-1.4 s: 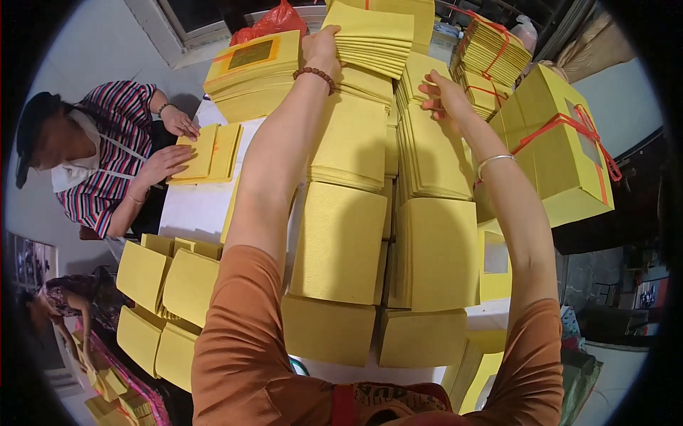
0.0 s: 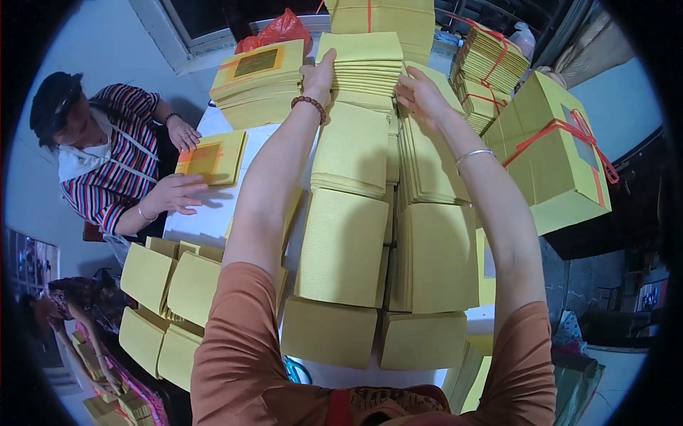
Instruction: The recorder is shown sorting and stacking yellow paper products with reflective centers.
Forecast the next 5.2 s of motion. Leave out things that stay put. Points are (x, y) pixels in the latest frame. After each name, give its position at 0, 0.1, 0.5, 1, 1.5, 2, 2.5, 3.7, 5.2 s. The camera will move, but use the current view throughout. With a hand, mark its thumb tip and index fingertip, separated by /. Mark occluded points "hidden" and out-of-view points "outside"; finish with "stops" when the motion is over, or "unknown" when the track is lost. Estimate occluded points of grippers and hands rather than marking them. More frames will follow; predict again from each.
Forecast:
yellow paper with silver square: (480, 381) (480, 381) (480, 381) (480, 381) (480, 381) (480, 381) (480, 381) (495, 374) (495, 366)
left hand: (335, 52)/(309, 69) (334, 50)/(306, 67) (319, 45)/(295, 64) (312, 55)/(289, 62) (486, 283)/(484, 262) (455, 375)/(459, 362) (429, 377)/(430, 352) (479, 415)/(491, 403) (471, 413)/(484, 396)
right hand: (398, 75)/(403, 68) (403, 82)/(404, 75) (571, 415)/outside unknown

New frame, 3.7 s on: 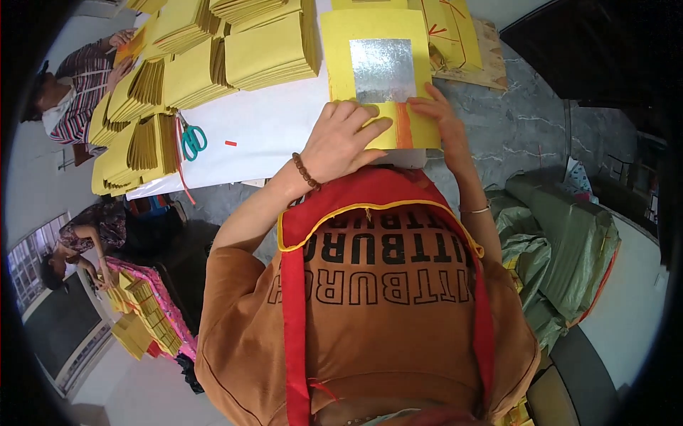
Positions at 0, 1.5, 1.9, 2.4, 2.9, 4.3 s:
yellow paper with silver square: (380, 77) (379, 68) (387, 107) (385, 92) (384, 90) (386, 84)
left hand: (382, 146)/(387, 119) (358, 135)/(369, 105) (348, 140)/(370, 124) (349, 89)/(337, 100) (351, 85)/(340, 76) (401, 112)/(403, 74)
right hand: (440, 118)/(414, 106) (418, 119)/(413, 102) (418, 141)/(408, 119) (416, 104)/(417, 80) (415, 102)/(419, 79) (398, 163)/(397, 131)

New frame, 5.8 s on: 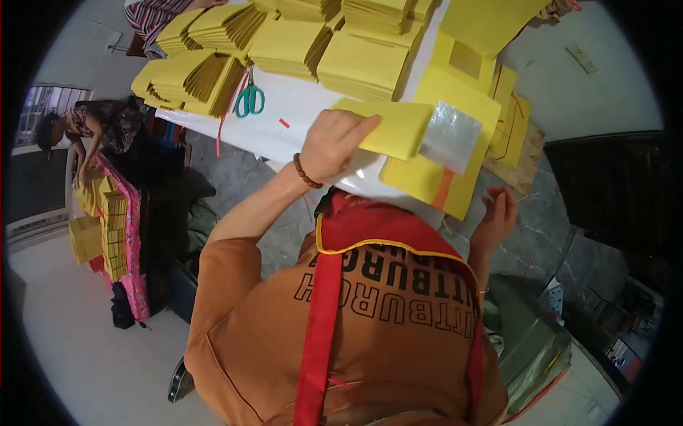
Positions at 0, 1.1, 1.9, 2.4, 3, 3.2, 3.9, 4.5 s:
yellow paper with silver square: (386, 128) (344, 135) stops
yellow paper with silver square: (446, 141) (446, 141) (446, 143) (449, 137) (440, 175) (442, 165) (443, 149) (447, 149)
left hand: (358, 140)/(375, 119) (405, 181)/(411, 165) (418, 187)/(418, 182) (418, 176)/(418, 167) (386, 184)/(410, 186) (405, 147)/(398, 144) (415, 127)/(396, 135) (448, 171)/(464, 145)
right hand: (502, 197)/(501, 186) (454, 187)/(454, 178) (458, 183)/(453, 181) (452, 189)/(454, 174) (448, 218)/(448, 199) (456, 194)/(455, 184) (461, 172)/(475, 156) (461, 171)/(475, 156)

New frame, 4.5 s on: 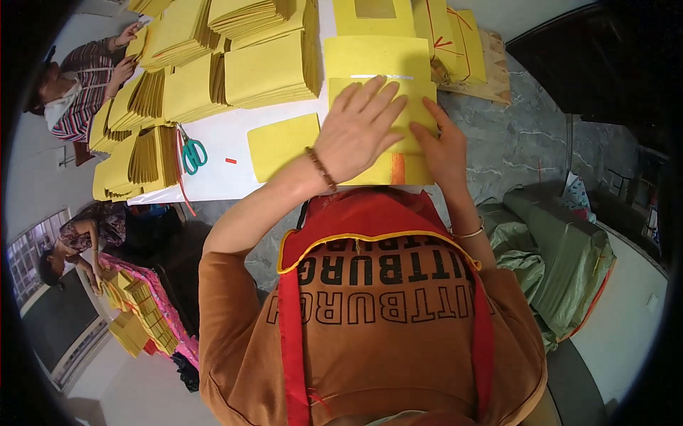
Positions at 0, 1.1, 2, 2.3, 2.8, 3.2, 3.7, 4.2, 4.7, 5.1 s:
yellow paper with silver square: (382, 115) (380, 111) (289, 145) (287, 146) (277, 147) stops
yellow paper with silver square: hidden hidden (381, 110) (381, 110) (381, 110) (380, 107) (381, 104) (383, 133) (381, 116) (377, 111)
left hand: (397, 135)/(403, 99) (391, 146)/(403, 115) (299, 169)/(303, 138) (295, 173)/(299, 139) (378, 180)/(383, 153) (379, 160)/(376, 157) (371, 154)/(371, 145) (338, 163)/(370, 154) (346, 124)/(347, 125) (343, 115)/(345, 116)
right hand: (414, 125)/(425, 101) (456, 151)/(443, 130) (449, 140)/(444, 128) (429, 142)/(426, 132) (422, 144)/(418, 137) (428, 137)/(416, 137) (417, 149)/(416, 133) (422, 159)/(418, 142) (411, 131)/(409, 112) (411, 124)/(418, 98)

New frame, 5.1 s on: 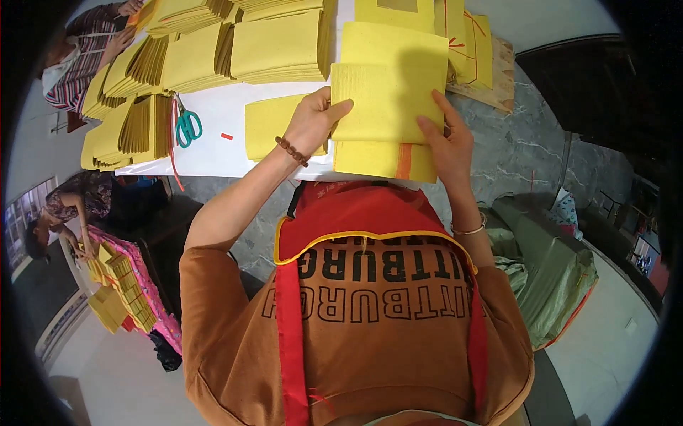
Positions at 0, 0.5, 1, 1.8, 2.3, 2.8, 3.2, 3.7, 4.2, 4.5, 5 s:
yellow paper with silver square: (387, 103) (387, 103) (386, 102) (388, 102) (294, 117) (281, 124) (289, 126) (278, 126) stops
left hand: (352, 103)/(353, 104) (349, 95)/(339, 88) (397, 168)/(413, 120) (384, 135)/(407, 107) (277, 137)/(292, 109) (284, 143)/(291, 116) (307, 156)/(298, 124) (325, 141)/(328, 119) (375, 169)/(384, 156) (375, 146)/(377, 141) (377, 164)/(397, 155)
right hand: (420, 120)/(429, 95) (421, 119)/(432, 96) (421, 118)/(431, 98) (418, 158)/(427, 122) (437, 148)/(447, 116) (433, 148)/(434, 124) (435, 150)/(432, 132) (426, 145)/(418, 135) (430, 141)/(416, 132) (444, 136)/(417, 130) (422, 151)/(418, 133)

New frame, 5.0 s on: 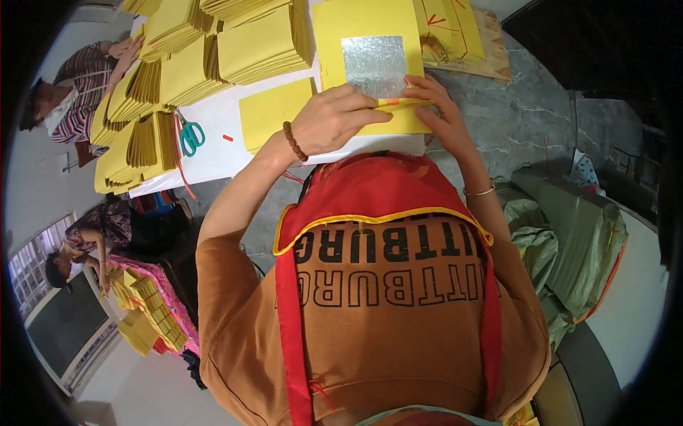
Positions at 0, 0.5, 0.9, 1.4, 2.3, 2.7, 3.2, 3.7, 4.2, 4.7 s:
yellow paper with silver square: (372, 64) (372, 63) (373, 63) (373, 63) (374, 62) (382, 97) (384, 83) (379, 72) (377, 76) (373, 72)
left hand: (370, 128)/(388, 114) (365, 142)/(387, 114) (366, 141)/(387, 112) (367, 140)/(387, 112) (338, 109)/(353, 81) (338, 129)/(358, 117) (352, 111)/(348, 105) (343, 90)/(344, 95) (341, 91)/(329, 101) (399, 128)/(413, 83)

